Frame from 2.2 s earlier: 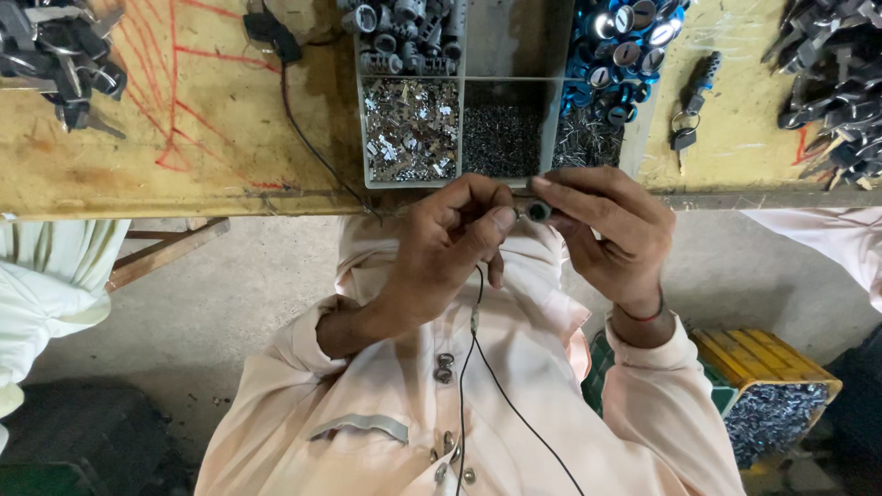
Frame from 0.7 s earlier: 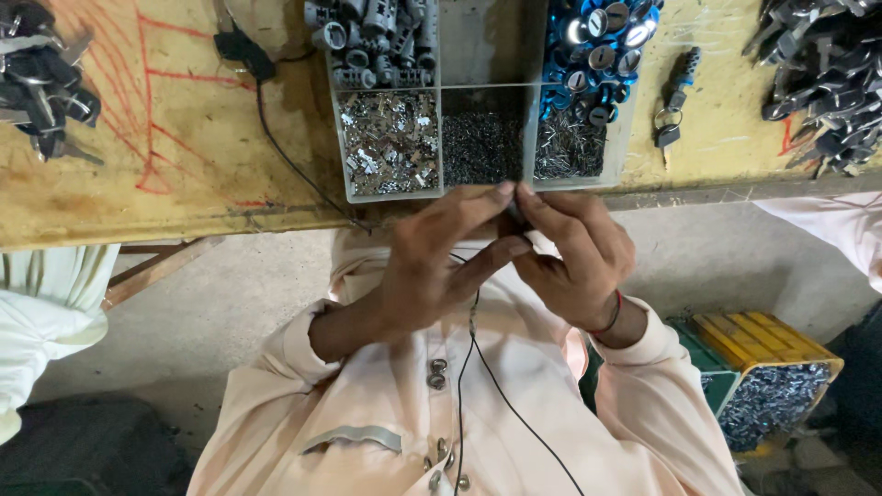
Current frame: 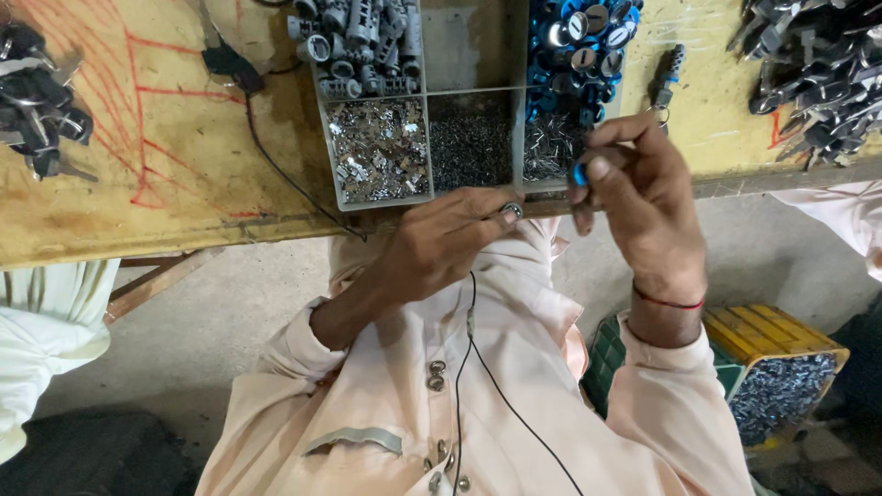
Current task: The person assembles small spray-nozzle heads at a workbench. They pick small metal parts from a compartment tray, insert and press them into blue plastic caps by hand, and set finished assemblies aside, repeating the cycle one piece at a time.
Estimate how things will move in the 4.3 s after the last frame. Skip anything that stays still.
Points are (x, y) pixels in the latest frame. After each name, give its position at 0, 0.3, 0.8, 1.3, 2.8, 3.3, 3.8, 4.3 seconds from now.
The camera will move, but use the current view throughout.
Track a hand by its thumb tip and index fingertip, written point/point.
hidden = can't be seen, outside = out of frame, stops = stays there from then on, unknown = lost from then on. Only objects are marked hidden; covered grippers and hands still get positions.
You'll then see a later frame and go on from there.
grey lock cylinder: (510, 212) (514, 219) (504, 244) (501, 216) hidden hidden hidden hidden
blue cap: (580, 174) (533, 217) (512, 245) (515, 216) hidden hidden hidden hidden
lock cylinder with black keys: (664, 91) (664, 91) (664, 91) (692, 126) hidden hidden hidden hidden
small metal shutter piece: hidden hidden hidden hidden hidden (400, 174) (410, 170) (501, 188)
left hand: (494, 236)/(508, 221) (504, 239)/(495, 231) (510, 252)/(519, 215) (503, 224)/(514, 199) (411, 159)/(395, 156) (402, 169)/(400, 157) (408, 171)/(407, 156) (485, 196)/(489, 176)
right hand: (598, 165)/(599, 148) (545, 230)/(534, 204) (516, 228)/(530, 208) (688, 135)/(716, 114) (482, 165)/(496, 147) (482, 151)/(496, 139) (496, 151)/(499, 133) (519, 181)/(510, 185)

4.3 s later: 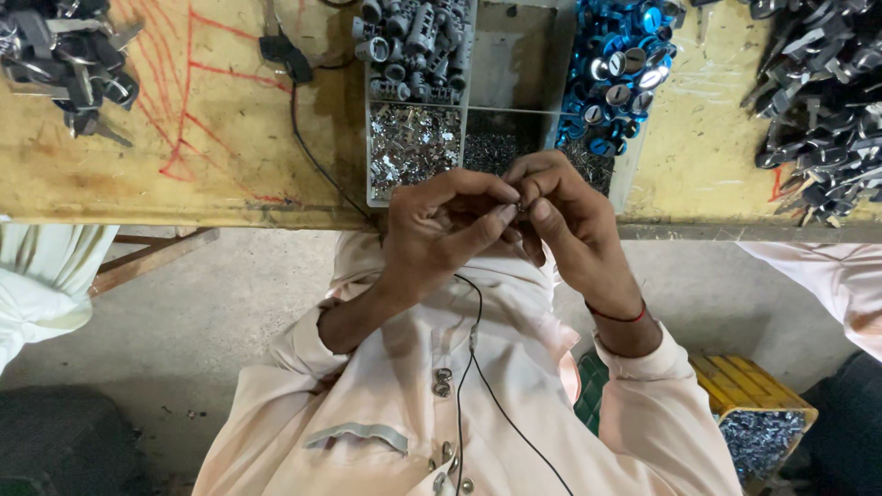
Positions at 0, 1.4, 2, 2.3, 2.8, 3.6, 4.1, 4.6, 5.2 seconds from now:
small metal shutter piece: (517, 207) (510, 215) (504, 213) (508, 216) (514, 224) (522, 218) (522, 225) (529, 219) (531, 219)
left hand: (501, 212)/(507, 193) (502, 221)/(500, 205) (496, 218)/(498, 203) (501, 221)/(501, 207) (509, 227)/(509, 215) (505, 221)/(514, 211) (505, 228)/(511, 214) (514, 221)/(517, 210) (514, 222)/(518, 210)
right hand: (536, 201)/(525, 205) (518, 213)/(530, 185) (582, 190)/(597, 182) (596, 174)/(606, 164) (613, 173)/(622, 170) (527, 230)/(540, 219) (530, 225)/(542, 217) (544, 221)/(536, 219) (550, 216)/(543, 213)

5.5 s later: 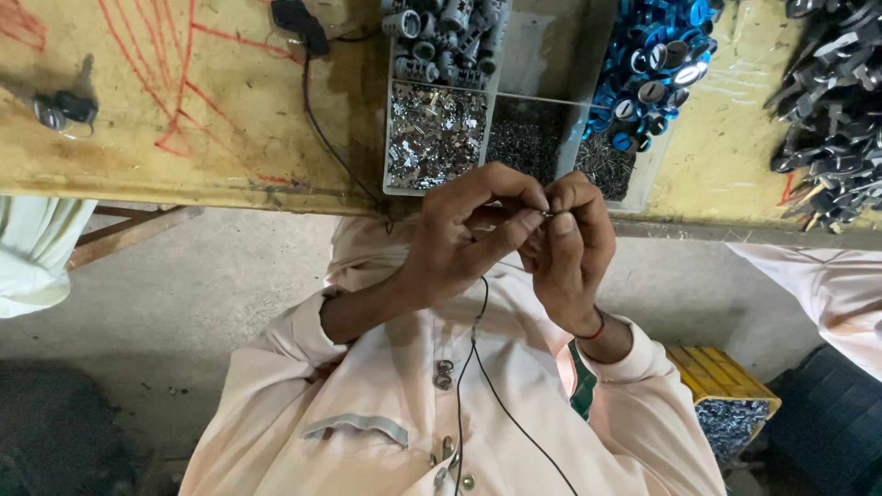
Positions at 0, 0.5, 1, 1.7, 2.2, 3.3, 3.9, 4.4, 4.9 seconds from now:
small metal shutter piece: (547, 214) (534, 215) (530, 221) (507, 216) (514, 225) (516, 217) (521, 230) (517, 240) hidden
grey lock cylinder: hidden hidden hidden hidden hidden (529, 221) (533, 234) (529, 242) (509, 230)
left hand: (533, 215)/(533, 202) (518, 215)/(523, 204) (520, 222)/(518, 211) (498, 219)/(501, 213) (504, 230)/(508, 219) (509, 223)/(499, 219) (513, 230)/(501, 228) (513, 246)/(495, 241) (510, 240)/(512, 224)
right hand: (566, 216)/(552, 210) (550, 215)/(547, 210) (539, 217)/(549, 210) (519, 67)/(528, 52) unknown

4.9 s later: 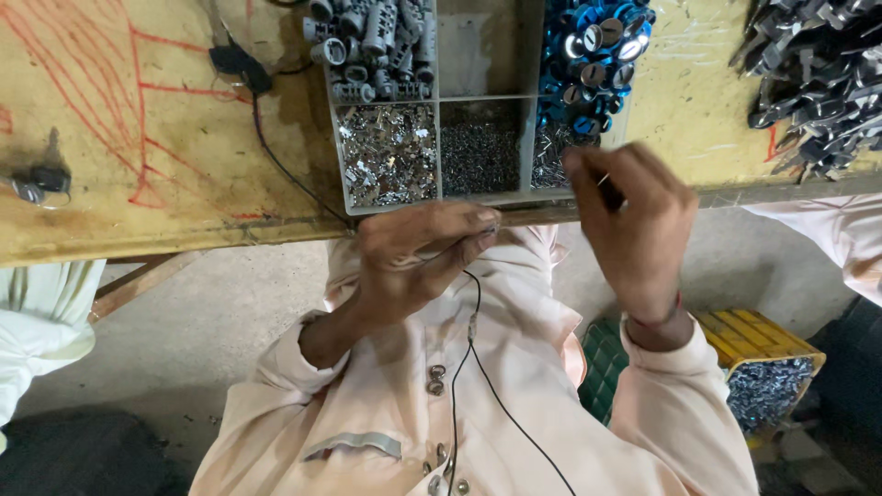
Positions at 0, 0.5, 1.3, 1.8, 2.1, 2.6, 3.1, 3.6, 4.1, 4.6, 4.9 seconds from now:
grey lock cylinder: (488, 229) (515, 234) (497, 228) (471, 207) (468, 211) (470, 212) (505, 229) (581, 172) (672, 103) stops
blue cap: hidden hidden (506, 223) (485, 208) (481, 213) (483, 216) (518, 230) (588, 180) (671, 121) stops
bunch of black-headed keys: hidden hidden hidden hidden (758, 88) (742, 105) (574, 238) (706, 117) (672, 148) stops
small metal shutter piece: hidden hidden hidden hidden hidden hidden hidden hidden (426, 189) (458, 182) (467, 183)
left hand: (491, 239)/(490, 223) (499, 255)/(504, 244) (489, 246)/(504, 217) (479, 210)/(487, 188) (471, 217)/(484, 196) (459, 220)/(484, 198) (507, 236)/(519, 209) (435, 189)/(422, 176) (422, 195)/(409, 186) (452, 188)/(449, 172) (461, 189)/(461, 172)
right hand: (546, 171)/(555, 157) (559, 126)/(580, 126) (515, 230)/(527, 210) (745, 88)/(754, 71) (727, 102)/(742, 78) (714, 109)/(730, 88) (554, 233)/(566, 222) (694, 150)/(744, 104) (484, 169)/(490, 155) (478, 171)/(490, 157) (478, 173)/(485, 158)

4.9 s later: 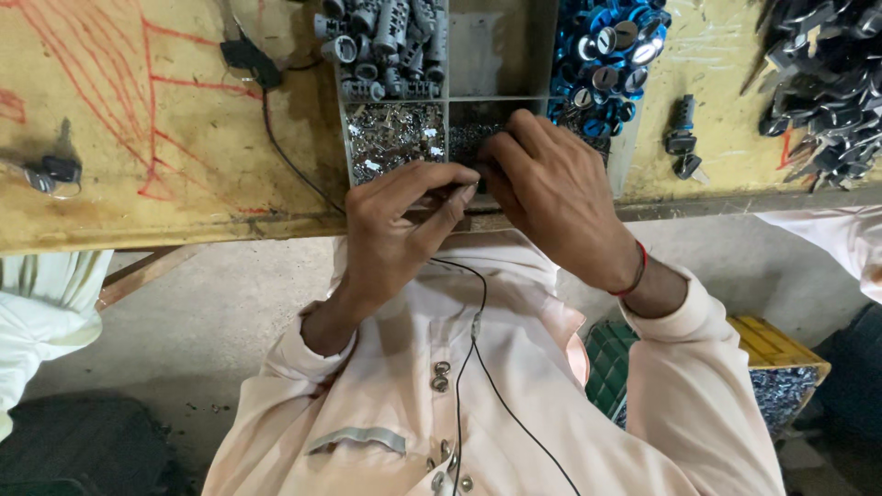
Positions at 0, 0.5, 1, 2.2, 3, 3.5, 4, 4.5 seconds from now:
small metal shutter piece: (474, 183) (499, 186) (520, 190) (514, 214) (524, 244) (528, 248) (512, 251) (496, 232)
left hand: (468, 189)/(469, 171) (494, 189)/(491, 173) (495, 202)/(505, 180) (510, 219)/(509, 208) (508, 248)/(519, 237) (509, 250)/(516, 234) (497, 258)/(506, 246) (487, 233)/(492, 224)
right hand: (485, 173)/(493, 158) (526, 180)/(525, 174) (529, 191)/(524, 190) (591, 165)/(599, 153) (532, 258)/(541, 241) (542, 248)/(550, 241) (518, 248)/(524, 245) (477, 52)/(468, 25)

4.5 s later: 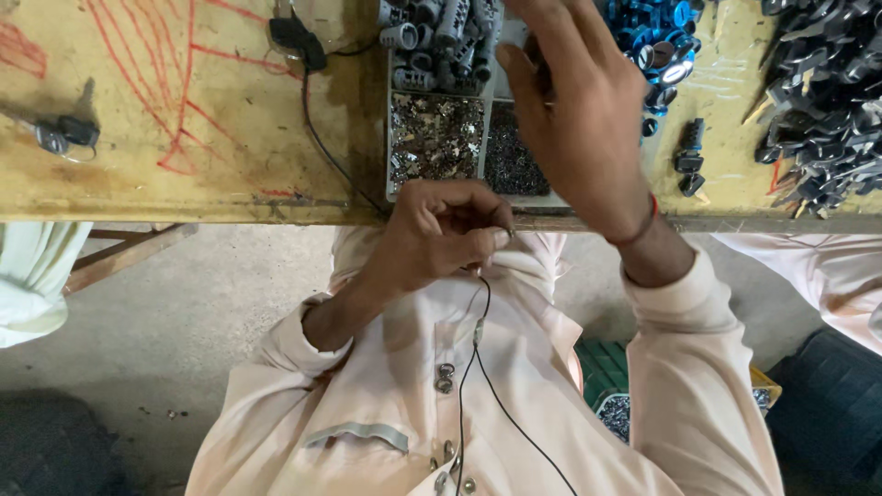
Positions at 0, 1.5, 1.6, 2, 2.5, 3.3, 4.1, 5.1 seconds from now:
small metal shutter piece: (509, 236) (494, 246) (491, 246) (483, 244) (496, 232) (512, 229) (506, 227) hidden
grey lock cylinder: hidden hidden hidden hidden hidden (528, 206) (522, 227) (524, 219)
left hand: (500, 236)/(504, 227) (486, 248)/(491, 238) (480, 248)/(487, 239) (475, 246)/(480, 238) (485, 235)/(490, 227) (502, 226)/(505, 222) (503, 235)/(489, 229) (508, 231)/(526, 220)
right hand: (514, 58)/(512, 30) outside outside outside/(871, 119) (669, 125)/(665, 114) (530, 216)/(535, 183) (538, 249)/(527, 220) (605, 157)/(611, 150)

